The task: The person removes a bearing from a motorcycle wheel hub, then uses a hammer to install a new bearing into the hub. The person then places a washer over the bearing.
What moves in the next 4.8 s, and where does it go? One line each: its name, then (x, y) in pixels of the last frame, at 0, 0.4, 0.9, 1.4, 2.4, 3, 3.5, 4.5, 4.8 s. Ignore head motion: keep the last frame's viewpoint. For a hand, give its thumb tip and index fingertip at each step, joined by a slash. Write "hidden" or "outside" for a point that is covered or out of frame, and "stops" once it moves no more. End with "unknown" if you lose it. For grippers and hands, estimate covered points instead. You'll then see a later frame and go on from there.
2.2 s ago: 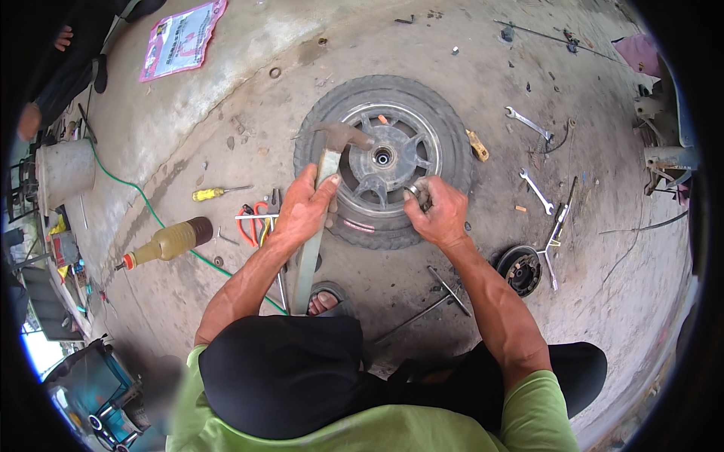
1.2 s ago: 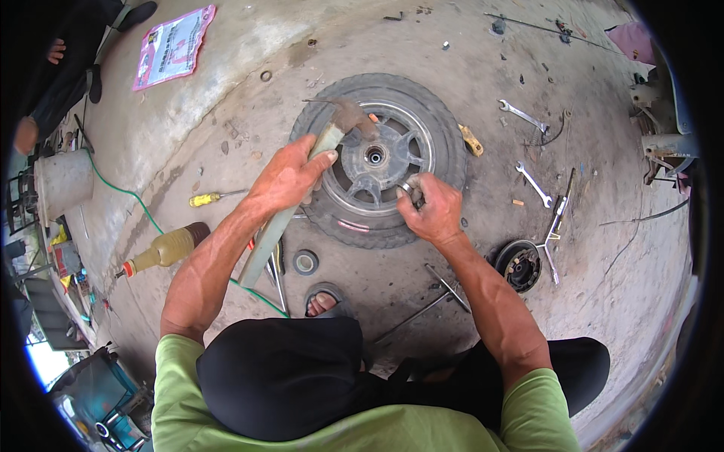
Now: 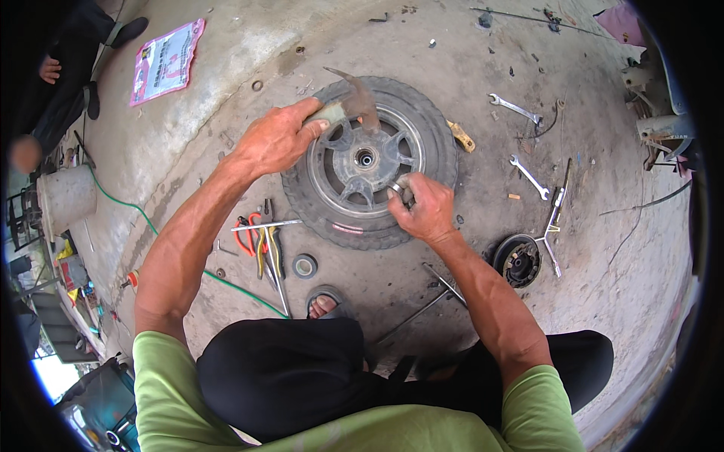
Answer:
claw hammer with flat metal handle: (333, 114) (343, 124) (346, 123) (278, 183) (310, 182) (303, 169) (301, 162) (306, 162) (291, 152)
motorcycle wheel with tire: (366, 159) (366, 159) (366, 159) (366, 159) (358, 146) stops
metal ring washer: (397, 188) (396, 188) (397, 188) (393, 190) (378, 191) stops
left hand: (323, 130)/(317, 123) (333, 129)/(328, 120) (335, 129)/(330, 118) (282, 183)/(287, 178) (316, 183)/(315, 173) (307, 173)/(307, 163) (306, 170)/(308, 160) (310, 172)/(309, 162) (307, 163)/(306, 151)
right hand: (393, 193)/(404, 188) (393, 193)/(404, 188) (393, 192)/(405, 188) (387, 196)/(400, 192) (377, 198)/(386, 191) stops

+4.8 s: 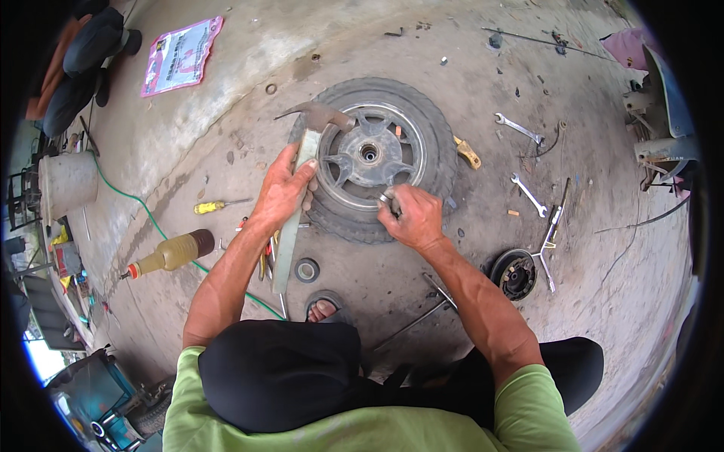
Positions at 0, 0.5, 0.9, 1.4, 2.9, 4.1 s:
claw hammer with flat metal handle: (305, 156) (306, 173) (294, 190) (289, 159) (321, 187) (286, 168)
metal ring washer: (385, 199) (385, 197) (388, 198) (368, 202) (384, 192) (361, 193)
left hand: (321, 168)/(320, 157) (312, 179)/(312, 164) (301, 192)/(300, 180) (295, 157)/(297, 152) (329, 189)/(326, 183) (293, 168)/(292, 160)
right hand: (384, 204)/(394, 198) (384, 203)/(395, 199) (384, 202)/(395, 198) (365, 207)/(377, 201) (384, 198)/(395, 195) (353, 199)/(365, 194)

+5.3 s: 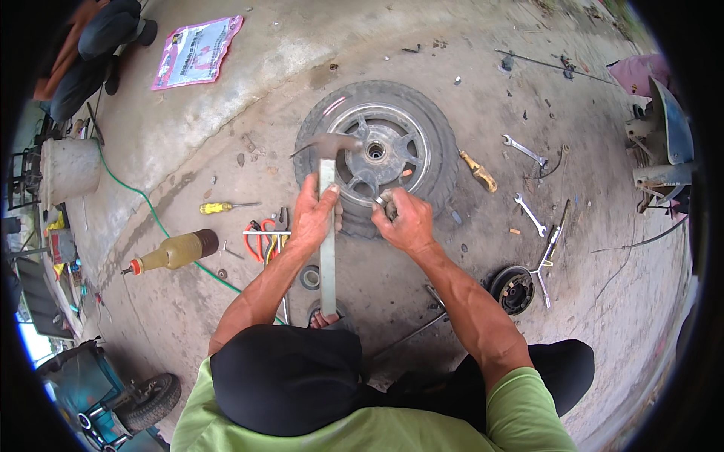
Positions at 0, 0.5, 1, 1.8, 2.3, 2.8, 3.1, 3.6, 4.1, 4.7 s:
claw hammer with flat metal handle: (327, 188) (322, 187) (324, 189) (324, 197) (309, 193) (301, 201) (302, 202) (297, 195) (339, 221) (339, 212)
motorcycle wheel with tire: (376, 154) (376, 154) (375, 154) (376, 154) (373, 156) (376, 154) (377, 154) (385, 173) stops
metal ring washer: (381, 200) (380, 200) (381, 199) (396, 183) (379, 197) (416, 161) (410, 169) (396, 216) (385, 237) (389, 232)
left hand: (336, 187)/(333, 180) (336, 188)/(333, 179) (335, 190)/(332, 184) (335, 195)/(335, 192) (318, 186)/(318, 183) (313, 195)/(312, 191) (313, 195)/(312, 189) (307, 186)/(305, 178) (348, 212)/(344, 209) (348, 207)/(345, 206)
right hand: (377, 207)/(387, 202) (377, 205)/(387, 199) (378, 205)/(388, 200) (393, 190)/(404, 184) (373, 204)/(385, 199) (412, 166)/(424, 160) (407, 179)/(421, 168) (389, 226)/(401, 216) (380, 244)/(388, 234) (386, 234)/(393, 232)

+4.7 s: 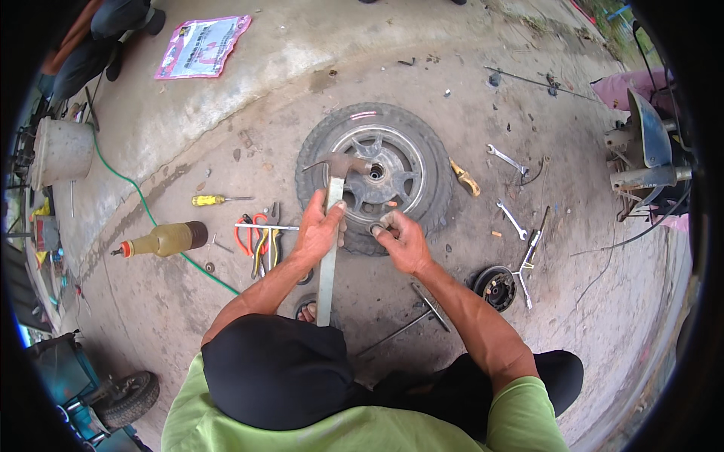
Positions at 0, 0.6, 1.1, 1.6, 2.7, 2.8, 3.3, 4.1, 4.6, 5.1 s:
claw hammer with flat metal handle: (334, 203) (330, 203) (333, 205) (333, 210) (267, 211) (277, 211) (284, 206) stops
metal ring washer: (378, 229) (378, 227) (379, 227) (380, 224) (411, 194) (401, 201) (372, 226) (407, 218) stops
dark steel ball bearing: hidden hidden hidden hidden hidden hidden (372, 226) (369, 167) (375, 170) (378, 171)
left hand: (340, 202)/(337, 202) (339, 203)/(335, 200) (341, 207)/(337, 204) (341, 210)/(337, 208) (270, 209)/(258, 201) (279, 209)/(268, 198) (375, 242)/(372, 222) (368, 173)/(366, 159) (374, 176)/(374, 164) (373, 203)/(375, 186)
right hand: (375, 231)/(381, 229) (376, 229)/(381, 228) (377, 228)/(382, 227) (377, 226)/(382, 226) (410, 192)/(402, 192) (402, 199)/(392, 198) (378, 225)/(369, 224) (408, 216)/(407, 219) stops

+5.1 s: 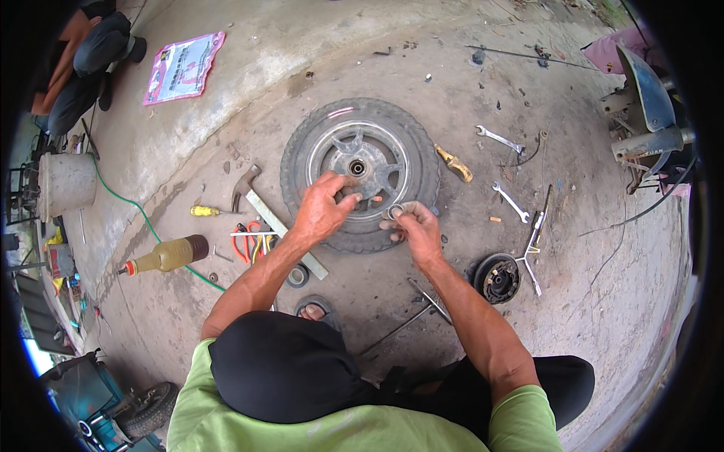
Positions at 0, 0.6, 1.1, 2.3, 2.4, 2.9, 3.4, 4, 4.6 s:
silver ball bearing: hidden (361, 187) (355, 166) stops
left hand: (357, 201)/(357, 183) (364, 202)/(363, 177) (355, 176)/(353, 159) (357, 162)/(347, 161) (358, 161)/(348, 161) (359, 176)/(352, 161) stops

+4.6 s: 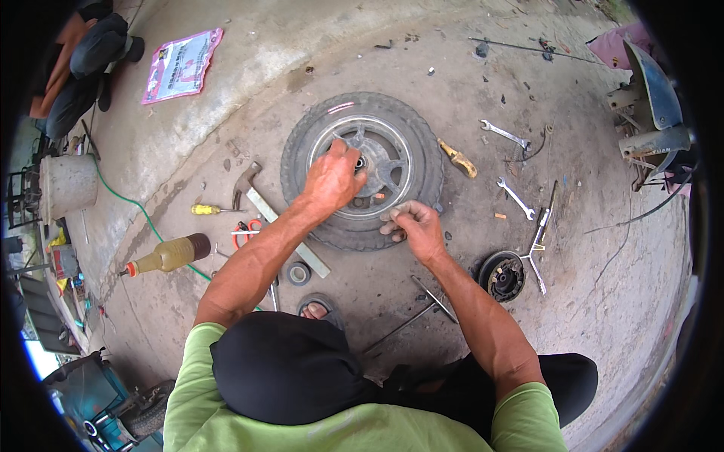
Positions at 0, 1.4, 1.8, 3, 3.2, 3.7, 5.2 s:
metal ring washer: (395, 214) (388, 213) (386, 214) (408, 214) (410, 213) (407, 212) (402, 214)
left hand: (361, 172)/(355, 160) (353, 179)/(353, 165) (352, 180)/(352, 167) (360, 223)/(357, 215) (338, 218)/(339, 207) (300, 216)/(299, 206) (351, 199)/(356, 168)
right hand: (393, 211)/(388, 216) (391, 212)/(386, 217) (386, 213)/(382, 215) (408, 209)/(403, 216) (409, 208)/(404, 214) (405, 207)/(401, 215) (402, 212)/(397, 219)

